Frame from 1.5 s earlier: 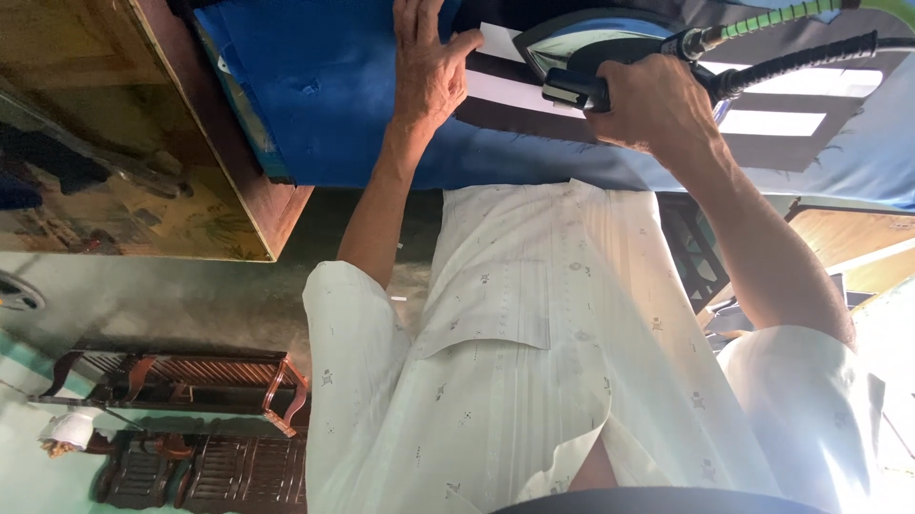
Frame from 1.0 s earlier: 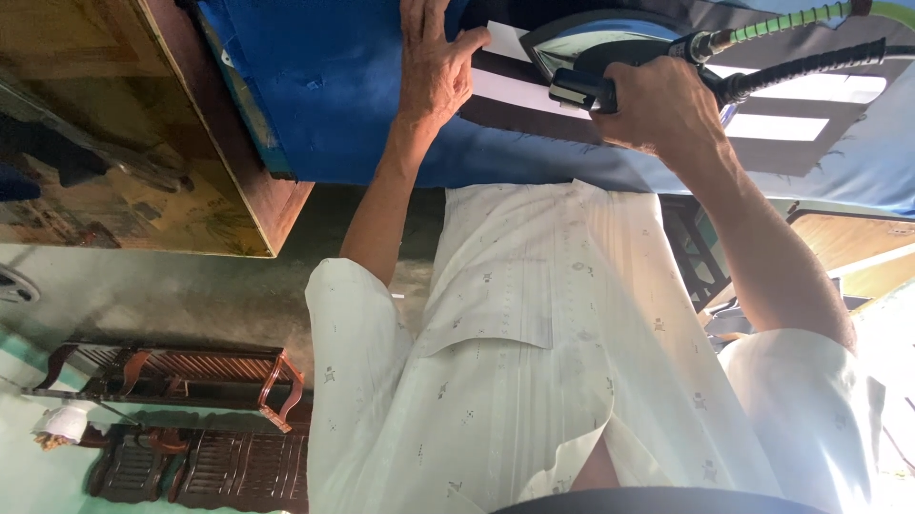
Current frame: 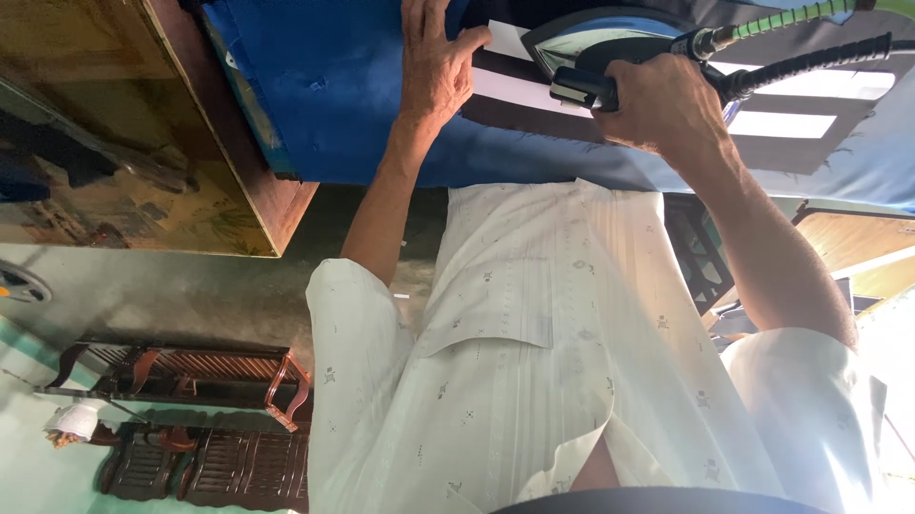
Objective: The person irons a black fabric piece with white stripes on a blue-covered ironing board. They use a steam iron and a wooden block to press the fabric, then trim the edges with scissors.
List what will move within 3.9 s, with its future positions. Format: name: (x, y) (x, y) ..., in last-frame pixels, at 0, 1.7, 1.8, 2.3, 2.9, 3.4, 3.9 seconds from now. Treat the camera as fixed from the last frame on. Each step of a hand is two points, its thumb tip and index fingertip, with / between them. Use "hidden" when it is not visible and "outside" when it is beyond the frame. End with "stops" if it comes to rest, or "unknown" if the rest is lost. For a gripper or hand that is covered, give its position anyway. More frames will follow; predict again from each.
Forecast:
steam iron: (618, 63) (547, 54) (557, 52) (564, 49) (582, 15) (551, 16) (552, 19)
wooden block: hidden hidden hidden hidden outside (398, 35) (394, 34)
left hand: (453, 41)/(487, 36) outside unknown
right hand: (606, 115)/(621, 95) (502, 96)/(524, 86) (513, 90)/(526, 90) (522, 83)/(534, 80) (551, 54)/(575, 43) (530, 62)/(536, 24) (532, 64)/(540, 28)

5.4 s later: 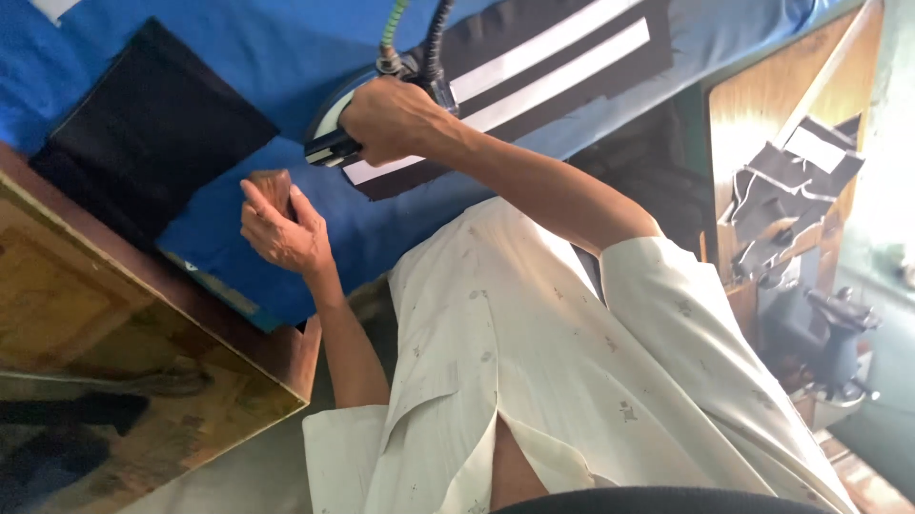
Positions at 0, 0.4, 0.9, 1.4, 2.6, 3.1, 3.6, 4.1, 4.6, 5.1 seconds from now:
steam iron: (375, 109) (372, 108) (375, 113) (364, 117) (359, 131) (359, 129) (359, 130) (360, 131) (359, 131) (356, 123)
right hand: (374, 140)/(381, 137) (372, 138)/(377, 137) (361, 149)/(364, 141) (362, 157)/(362, 149) (358, 155)/(332, 115) (357, 153)/(337, 116) (355, 154)/(345, 122) (357, 152)/(339, 117) stops

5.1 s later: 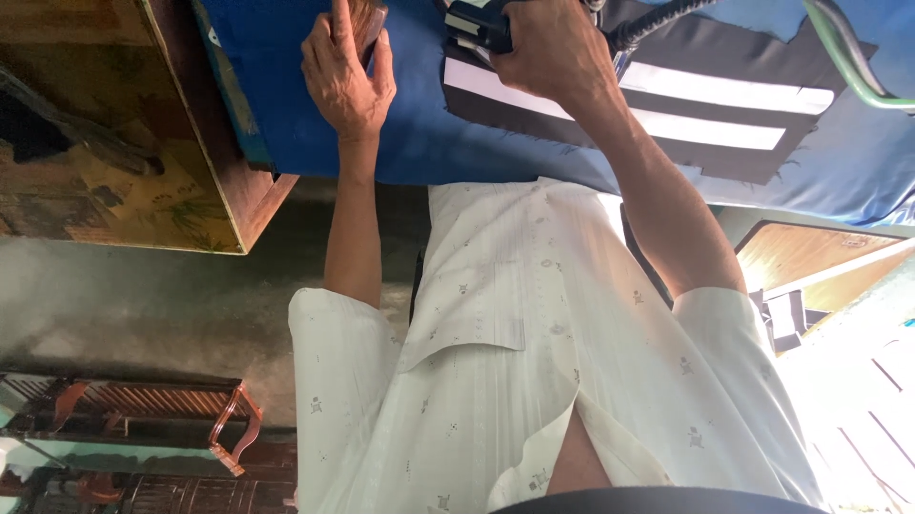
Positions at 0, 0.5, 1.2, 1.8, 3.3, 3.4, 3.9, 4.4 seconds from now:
steam iron: (522, 23) (522, 19) (526, 14) (707, 77) (661, 65) stops
wooden block: (363, 26) (360, 24) (361, 15) (524, 17) outside outside outside hidden
left hand: (384, 31)/(336, 3) (382, 30)/outside (389, 23)/outside (550, 62)/(578, 7) (565, 11)/outside (570, 15)/outside (573, 17)/outside unknown
right hand: (496, 56)/(503, 4) (499, 50)/(513, 43) (495, 52)/(514, 31) (691, 104)/(699, 99) (627, 92)/(648, 87) stops

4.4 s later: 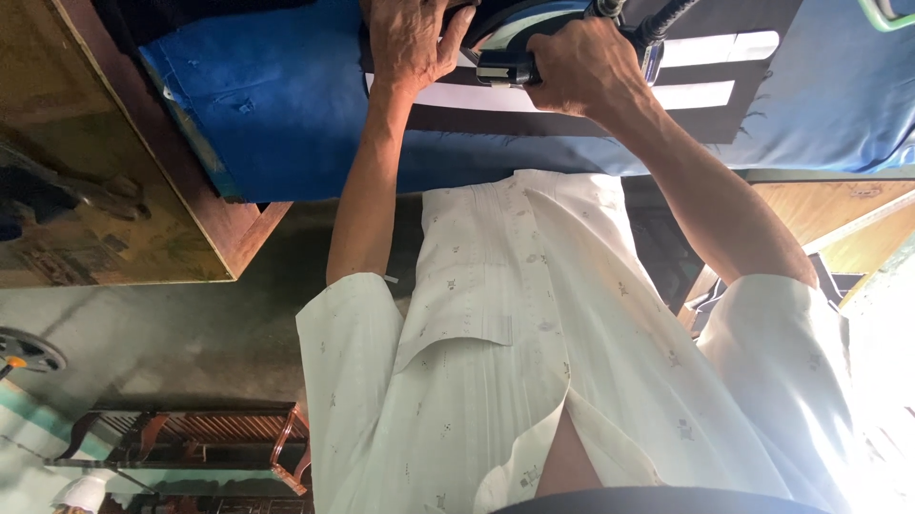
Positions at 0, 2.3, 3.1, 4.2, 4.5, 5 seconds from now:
steam iron: (558, 40) (556, 41) (553, 42) (681, 46) (674, 41) (673, 46)
wooden block: hidden hidden (425, 6) (495, 11) stops
right hand: (534, 76)/(549, 64) (533, 74)/(547, 68) (546, 79)/(557, 76) (643, 49)/(667, 65) (647, 47)/(669, 66) (648, 50)/(673, 62)

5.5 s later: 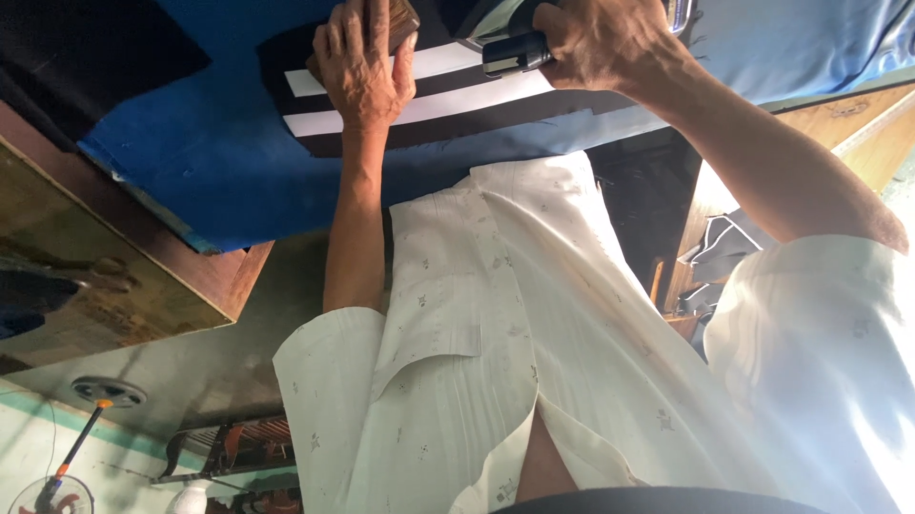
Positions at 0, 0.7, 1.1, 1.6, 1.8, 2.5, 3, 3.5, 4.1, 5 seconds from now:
steam iron: (569, 20) (565, 16) (568, 19) (567, 19) (567, 19) (566, 19) (565, 13) (556, 3) (637, 6) (664, 83)
wooden block: (382, 34) (384, 33) (383, 36) (382, 36) (383, 37) (381, 34) (376, 33) (378, 37) (427, 49) outside
left hand: (414, 34)/outside (415, 38)/outside (413, 38)/outside (413, 37)/outside (412, 38)/outside (411, 37)/outside (411, 37)/outside (411, 44)/outside (473, 73)/(467, 17) outside
right hand: (552, 26)/(572, 38) (557, 18)/(579, 40) (560, 22)/(579, 37) (566, 27)/(580, 38) (567, 28)/(581, 38) (564, 30)/(580, 37) (542, 20)/(569, 30) (548, 29)/(568, 30) outside/(604, 8) (618, 108)/(649, 104)

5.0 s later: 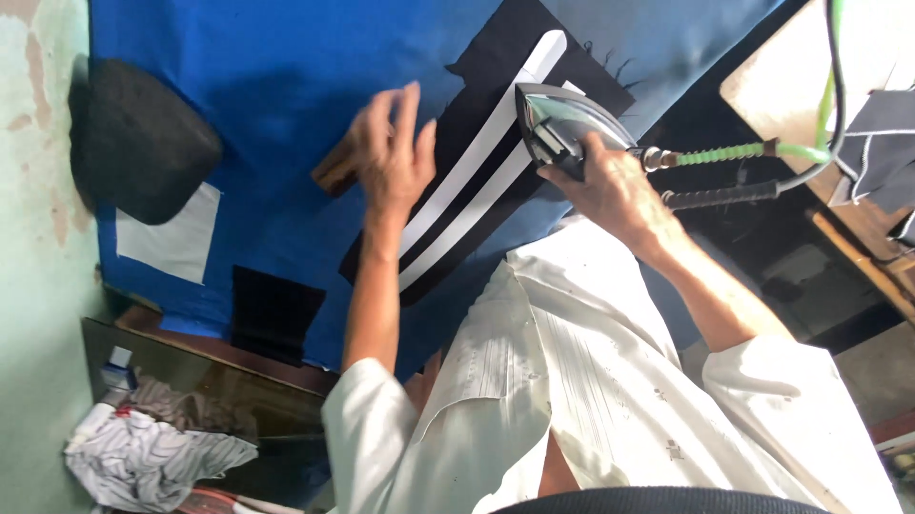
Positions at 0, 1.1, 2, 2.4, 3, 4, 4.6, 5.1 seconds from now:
left hand: (434, 123)/(417, 88) (529, 57)/(517, 69) (524, 60)/(529, 46) (517, 46)/(515, 48) (527, 57)/(517, 77) (526, 59)/(507, 60) (516, 42)/(506, 42) (509, 65)/(535, 44)
right hand: (545, 178)/(575, 153) (534, 173)/(567, 175) (552, 170)/(576, 169) (538, 177)/(569, 179) (532, 179)/(559, 178) (535, 173)/(561, 173) (544, 162)/(562, 162) (545, 163)/(560, 161)

